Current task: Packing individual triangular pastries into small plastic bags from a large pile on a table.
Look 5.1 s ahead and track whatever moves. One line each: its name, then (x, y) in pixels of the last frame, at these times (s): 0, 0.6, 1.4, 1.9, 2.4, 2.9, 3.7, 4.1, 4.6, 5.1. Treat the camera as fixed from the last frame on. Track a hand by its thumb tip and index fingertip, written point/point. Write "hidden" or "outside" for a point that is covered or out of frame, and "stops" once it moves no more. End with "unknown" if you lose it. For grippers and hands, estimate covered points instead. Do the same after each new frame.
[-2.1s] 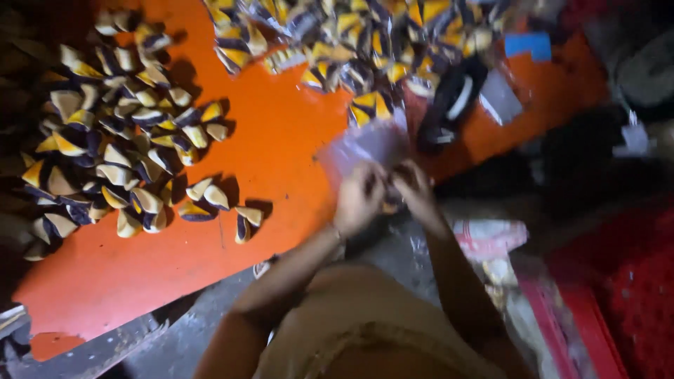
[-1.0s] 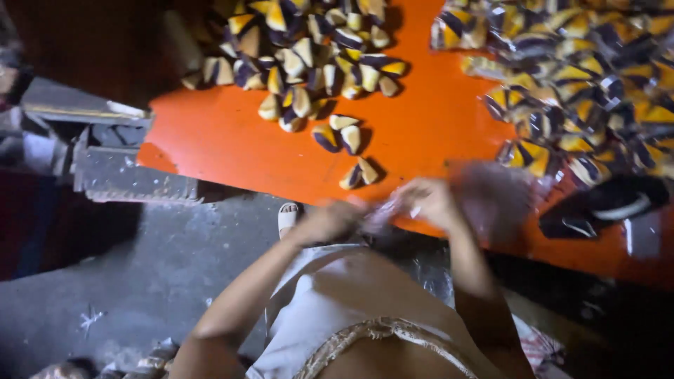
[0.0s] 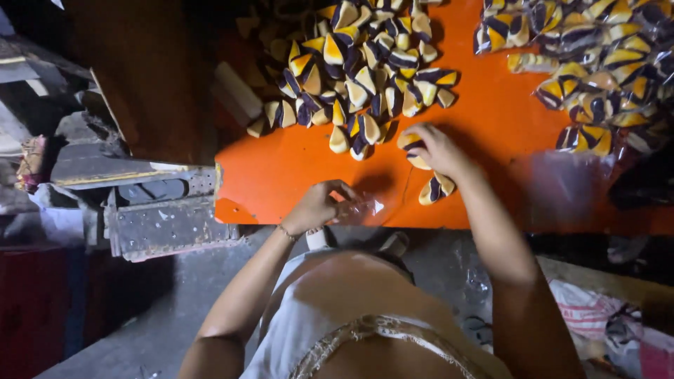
small clear plastic bag: (361, 208) (396, 203) (406, 227) (306, 194) (306, 197) (334, 215) (334, 216) (315, 193) (348, 214) (335, 202)
purple and yellow pastries: (414, 148) (408, 187) (398, 246) (290, 214) (290, 217) (325, 239) (329, 242) (299, 221) (342, 234) (329, 227)
purple and yellow pastries: hidden hidden hidden hidden (373, 130) (373, 130) (368, 126) (382, 134) (337, 206) (309, 205)
purple and yellow pastries: hidden hidden hidden hidden (382, 145) (386, 171) (390, 152) (390, 152) (390, 152) (401, 165)
left hand: (351, 207)/(356, 195) (403, 197)/(413, 181) (400, 217)/(400, 223) (288, 191)/(289, 194) (289, 190)/(290, 195) (316, 215)/(318, 219) (318, 219)/(320, 219) (290, 192)/(296, 197) (353, 219)/(349, 202) (330, 209)/(322, 199)
right hand: (414, 150)/(408, 130) (414, 210)/(405, 205) (413, 253)/(404, 240) (385, 145)/(380, 124) (379, 155)/(382, 136) (389, 176)/(380, 160) (373, 143)/(363, 121) (378, 154)/(380, 129) (344, 210)/(340, 191) (392, 170)/(395, 156)

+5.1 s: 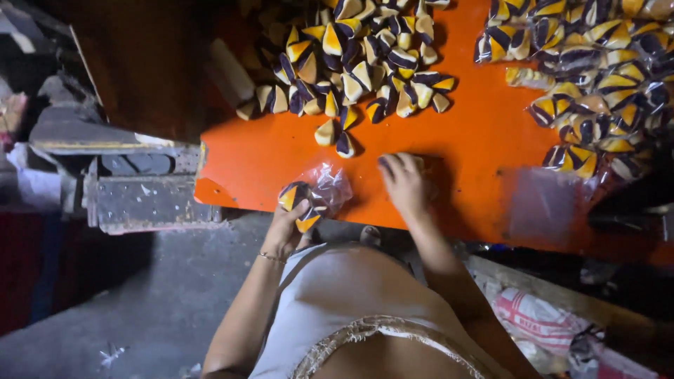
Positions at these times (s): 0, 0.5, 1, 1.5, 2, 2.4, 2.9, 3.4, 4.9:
small clear plastic bag: (318, 195) (394, 212) (422, 206) (410, 171) (385, 235) (423, 252) (503, 270) (584, 249) hidden
purple and yellow pastries: (310, 220) (393, 236) (436, 228) (420, 198) hidden hidden hidden hidden hidden
purple and yellow pastries: (293, 196) (367, 207) (399, 194) (387, 168) hidden hidden hidden hidden hidden
purple and yellow pastries: (388, 165) (441, 191) (426, 197) (415, 173) hidden hidden hidden hidden hidden
left hand: (311, 201)/(306, 191) (396, 219)/(381, 199) (444, 203)/(426, 187) (405, 190)/(393, 160) (392, 237)/(389, 232) (432, 247)/(436, 239) (518, 259)/(501, 253) (579, 230)/(574, 228) (499, 220)/(493, 217)
right hand: (378, 169)/(383, 156) (447, 188)/(451, 167) (444, 217)/(443, 195) (425, 175)/(422, 174) (398, 222)/(397, 213) (435, 245)/(438, 243) (516, 252)/(510, 258) (620, 222)/(622, 226) (503, 174)/(500, 171)

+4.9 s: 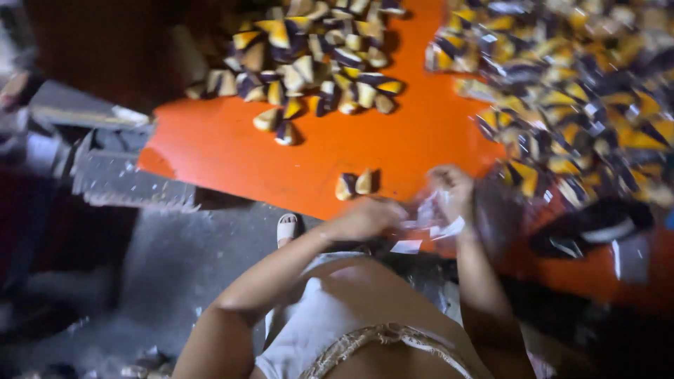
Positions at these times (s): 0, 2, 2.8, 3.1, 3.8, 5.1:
small clear plastic bag: (427, 216) (301, 150) (223, 174) (233, 151) (222, 150) (288, 167)
purple and yellow pastries: hidden hidden (217, 192) (210, 169) (199, 170) (275, 191)
purple and yellow pastries: hidden (328, 103) (328, 103) (320, 97) (314, 129) (264, 170)
left hand: (397, 216)/(398, 216) (315, 159)/(312, 158) (235, 171)/(239, 176) (215, 145)/(217, 153) (208, 140)/(211, 144) (271, 164)/(271, 161)
right hand: (424, 178)/(422, 175) (332, 183)/(331, 164) (226, 189)/(231, 179) (298, 103)/(308, 86) (298, 120)/(299, 105) (348, 109)/(353, 93)

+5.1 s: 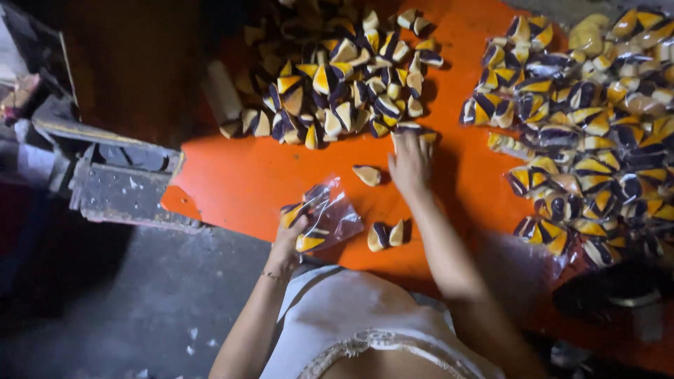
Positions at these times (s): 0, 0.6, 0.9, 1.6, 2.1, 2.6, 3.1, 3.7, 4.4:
small clear plastic bag: (324, 216) (303, 213) (281, 203) (336, 229) (444, 276) (437, 345) (428, 332) (453, 282) (527, 328)
purple and yellow pastries: (310, 241) (286, 232) (261, 222) (324, 251) (439, 302) hidden hidden hidden hidden
purple and yellow pastries: (295, 214) (273, 201) (258, 189) (333, 206) (425, 253) hidden hidden hidden hidden
purple and yellow pastries: (406, 132) (403, 183) (374, 173) (345, 227) (449, 278) hidden hidden hidden hidden
left hand: (310, 215)/(305, 207) (284, 207)/(283, 198) (261, 195)/(266, 185) (347, 224)/(351, 210) (427, 284)/(425, 229) (460, 346)/(450, 340) (444, 319)/(445, 315) (454, 269)/(458, 260) (534, 300)/(552, 288)
right hand: (386, 156)/(392, 141) (394, 188)/(401, 179) (359, 182)/(380, 168) (334, 263)/(352, 230) (454, 282)/(460, 283) (452, 327)/(449, 320) (435, 312)/(444, 307) (479, 272)/(479, 281) (565, 312)/(566, 313)

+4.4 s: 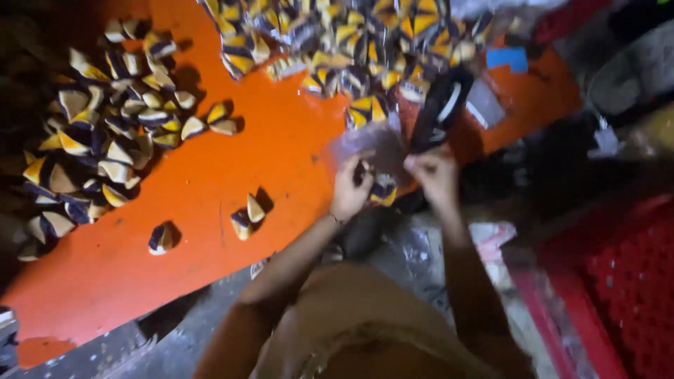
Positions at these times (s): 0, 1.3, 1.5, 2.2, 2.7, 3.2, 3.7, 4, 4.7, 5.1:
small clear plastic bag: hidden (333, 190) (245, 232) (136, 253) (159, 222) (211, 199) (176, 236) (143, 252) (119, 250) (120, 251)
purple and yellow pastries: (223, 127) (223, 127) (223, 127) (210, 141) (179, 133) (207, 215) (179, 260) (144, 276) (113, 265) (123, 270)
purple and yellow pastries: (217, 112) (217, 112) (217, 112) (217, 112) (217, 112) (217, 112) (220, 109) (194, 97) (150, 215) (143, 233)
left hand: (371, 167)/(372, 147) (325, 209)/(325, 202) (204, 237)/(206, 236) (111, 250)/(125, 235) (152, 208)/(162, 202) (182, 186)/(173, 178) (161, 236)/(167, 240) (121, 254)/(129, 257) (105, 236)/(121, 237) (121, 241)/(129, 232)
right hand: (410, 153)/(413, 153) (311, 156)/(307, 159) (240, 197)/(235, 196) (203, 145)/(214, 138) (182, 147)/(173, 128) (213, 228)/(207, 204) (192, 148)/(191, 137) (177, 114)/(165, 86) (130, 228)/(116, 222) (127, 222)/(113, 215)

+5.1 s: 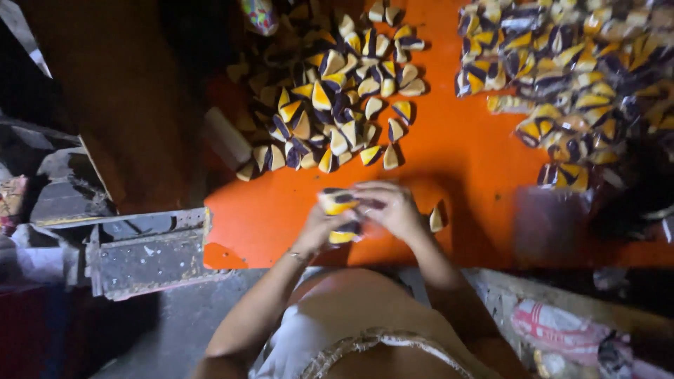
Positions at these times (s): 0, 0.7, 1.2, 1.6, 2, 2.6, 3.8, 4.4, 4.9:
small clear plastic bag: (348, 216) (367, 224) (431, 224) (453, 257) (444, 321) (460, 360) (612, 267) (584, 243) hidden
purple and yellow pastries: (343, 233) (359, 250) (433, 244) (456, 277) (450, 343) hidden hidden hidden hidden
purple and yellow pastries: (339, 201) (328, 222) (395, 208) (415, 220) hidden hidden hidden hidden hidden
purple and yellow pastries: (396, 130) (397, 127) (456, 221) (478, 274) hidden hidden hidden hidden hidden
left hand: (354, 208)/(348, 200) (353, 226)/(346, 218) (447, 223)/(419, 209) (468, 245)/(452, 229) (433, 313)/(420, 278) outside/(486, 378) (609, 248)/(615, 232) (544, 227)/(547, 230) (547, 227)/(536, 205)
right hand: (368, 195)/(364, 185) (384, 137)/(392, 121) (449, 217)/(446, 198) (484, 293)/(493, 261) (451, 324)/(452, 322) (459, 338)/(468, 322) (615, 238)/(619, 240) (611, 254)/(609, 228) (528, 211)/(530, 203)

